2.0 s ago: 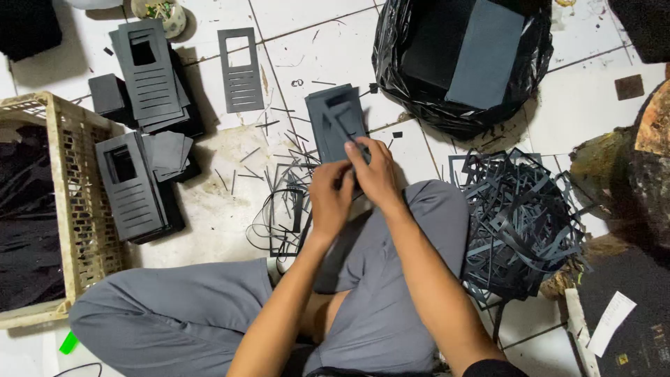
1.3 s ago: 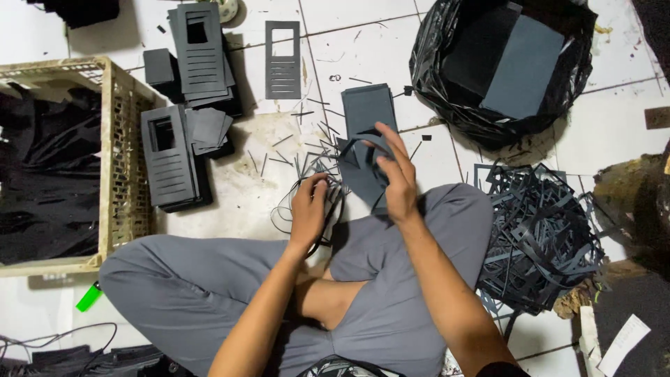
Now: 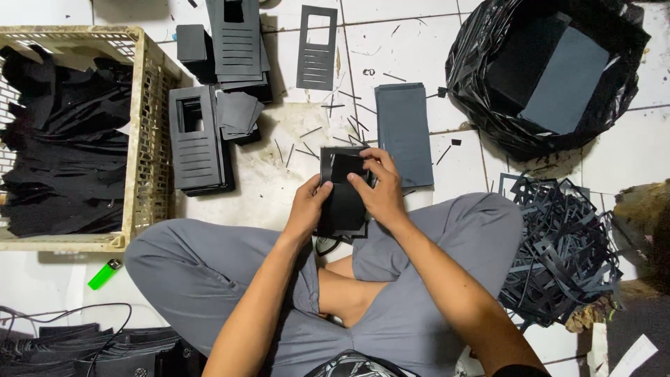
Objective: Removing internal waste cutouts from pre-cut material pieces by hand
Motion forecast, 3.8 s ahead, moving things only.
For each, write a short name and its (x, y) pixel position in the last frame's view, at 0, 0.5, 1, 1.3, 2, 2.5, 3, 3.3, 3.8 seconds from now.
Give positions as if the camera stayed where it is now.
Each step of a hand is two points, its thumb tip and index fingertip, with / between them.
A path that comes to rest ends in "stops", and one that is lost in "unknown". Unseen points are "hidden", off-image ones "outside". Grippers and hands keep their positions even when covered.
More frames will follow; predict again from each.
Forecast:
dark slotted panel with window: (342, 192) (339, 194) (333, 207) (326, 202) (344, 192) (340, 219) (347, 221) (341, 201) (344, 206)
small dark rectangular cutout: (348, 169) (379, 146) (301, 145) (243, 109) stops
left hand: (330, 185)/(334, 173) (327, 185)/(332, 175) (308, 190)/(307, 181) (300, 187)/(303, 179) (326, 191)/(335, 189) (338, 185)/(339, 184) (338, 183)/(338, 185) (318, 164)/(322, 164) (336, 183)/(339, 185)
right hand: (347, 177)/(361, 176) (377, 154)/(377, 151) (301, 159)/(301, 134) (255, 124)/(268, 100) (370, 170)/(365, 167) (343, 192)/(341, 190) (342, 193)/(338, 192) (356, 174)/(350, 174) (355, 174)/(349, 175)

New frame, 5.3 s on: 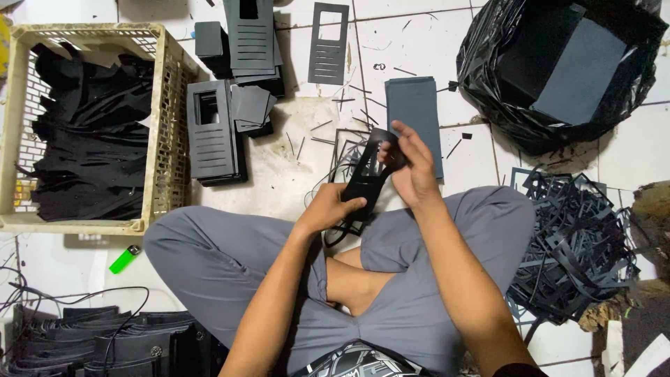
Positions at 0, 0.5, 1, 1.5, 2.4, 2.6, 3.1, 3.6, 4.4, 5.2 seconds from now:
dark slotted panel with window: (370, 176) (326, 165) (322, 168) (326, 158) (335, 163) (338, 159) (332, 153) (335, 155) (332, 158) (332, 167)
left hand: (361, 204)/(357, 203) (320, 165)/(323, 166) (314, 167)/(317, 169) (308, 162)/(315, 159) (315, 157)/(325, 161) (329, 161)/(338, 171) (345, 171)/(337, 162) (349, 176)/(343, 165) (345, 177)/(341, 175) (338, 166)/(335, 164)
right hand: (403, 137)/(395, 123) (347, 184)/(355, 199) (355, 190)/(344, 195) (338, 203)/(332, 201) (347, 184)/(347, 169) (355, 177)/(355, 173) (354, 174)/(355, 171) (358, 177)/(358, 183) (356, 179)/(356, 189) (352, 174)/(350, 174)

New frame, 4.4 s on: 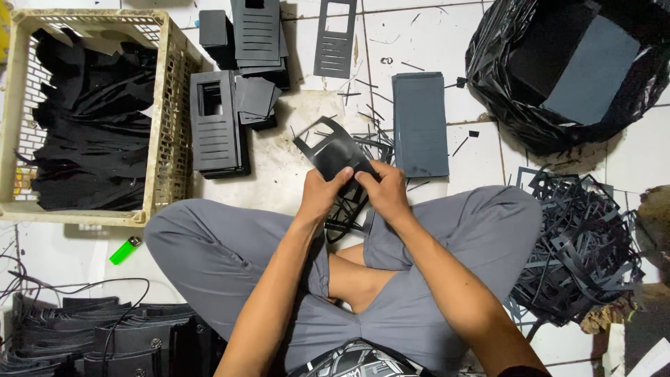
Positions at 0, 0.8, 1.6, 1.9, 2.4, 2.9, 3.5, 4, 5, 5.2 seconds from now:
dark slotted panel with window: (338, 154) (338, 163) (341, 162) (340, 163) (342, 161) (339, 162) (343, 167) (341, 159) (346, 161) (350, 167)
right hand: (362, 175)/(362, 185) (358, 171)/(357, 171) (366, 166)/(359, 164) (359, 168)/(358, 169) (356, 173)/(357, 175) (361, 172)/(360, 169) stops

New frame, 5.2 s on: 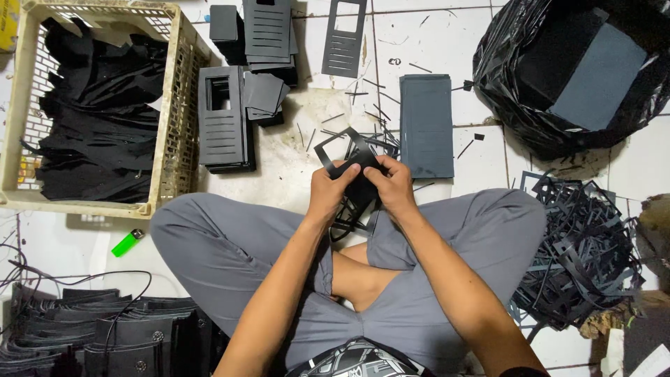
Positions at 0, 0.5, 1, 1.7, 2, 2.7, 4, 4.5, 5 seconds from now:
left hand: (358, 169)/(355, 169) (352, 160)/(352, 163) (356, 163)/(353, 162) (356, 166)/(356, 163) (351, 155)/(348, 152) (342, 159)/(352, 165) (353, 172)/(351, 169) (343, 165)/(345, 167) (333, 156)/(340, 159)
right hand: (365, 171)/(364, 171) (367, 171)/(365, 172) (363, 168)/(364, 168) (365, 168)/(365, 166) (372, 166)/(368, 156) (364, 168)/(360, 167) (365, 163)/(366, 165) (353, 174)/(355, 174) (378, 160)/(382, 147)

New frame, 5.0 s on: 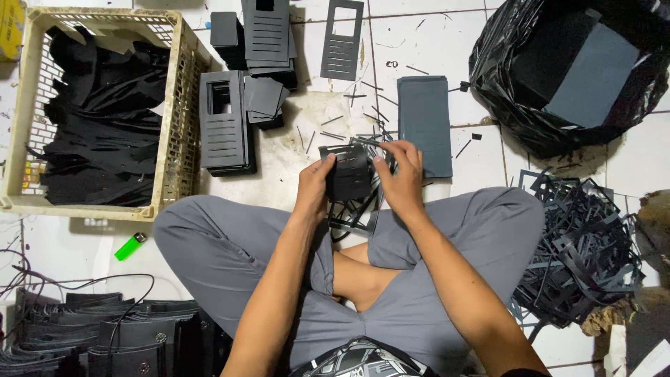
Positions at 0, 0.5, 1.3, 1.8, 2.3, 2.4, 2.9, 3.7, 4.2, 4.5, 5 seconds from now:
dark slotted panel with window: (349, 173) (352, 170) (353, 168) (349, 164) (349, 161) (349, 161) (349, 159) (350, 157) (340, 152) stops
left hand: (332, 157)/(338, 160) (345, 163)/(344, 156) (351, 176)/(348, 159) (339, 163)/(338, 153) (341, 163)/(341, 153) (354, 173)/(343, 153) (339, 163)/(337, 150) (350, 173)/(339, 148) (333, 163)/(325, 148) (335, 161)/(328, 145) (327, 161)/(326, 148)
right hand: (376, 159)/(380, 147) (364, 170)/(375, 138) (362, 167)/(362, 169) (375, 162)/(376, 155) (359, 167)/(360, 167) (361, 164)/(361, 165) (374, 160)/(375, 151) (384, 155)/(381, 151) (351, 174)/(351, 167) (354, 172)/(351, 167) (391, 154)/(390, 148)

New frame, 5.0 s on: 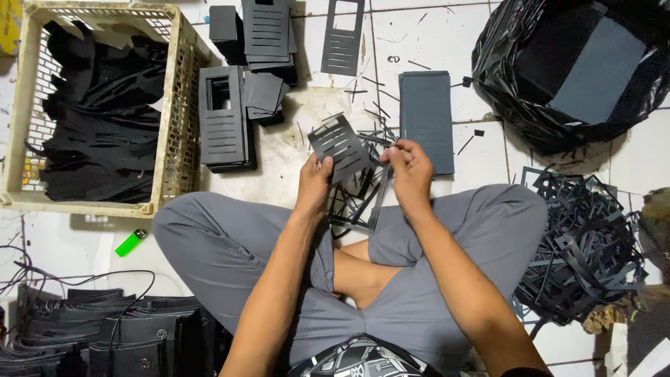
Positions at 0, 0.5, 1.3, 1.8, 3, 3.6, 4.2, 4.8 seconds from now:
dark slotted panel with window: (339, 148) (372, 173) (276, 130) (222, 114) (228, 122) stops
bunch of dark border trimmings: (360, 188) (360, 188) (360, 188) (360, 188) (360, 188) (386, 163) (628, 222) (632, 279)
left hand: (328, 158)/(326, 145) (353, 187)/(352, 159) (244, 145)/(245, 129) (195, 130)/(190, 113) (332, 162)/(324, 146) (370, 168)/(367, 161) (580, 232)/(577, 219) (571, 241)/(581, 226)
right hand: (392, 151)/(391, 145) (400, 143)/(390, 126) (295, 144)/(303, 111) (237, 125)/(242, 109) (385, 191)/(394, 184) (373, 171)/(374, 159) (560, 256)/(582, 228) (641, 312)/(655, 305)

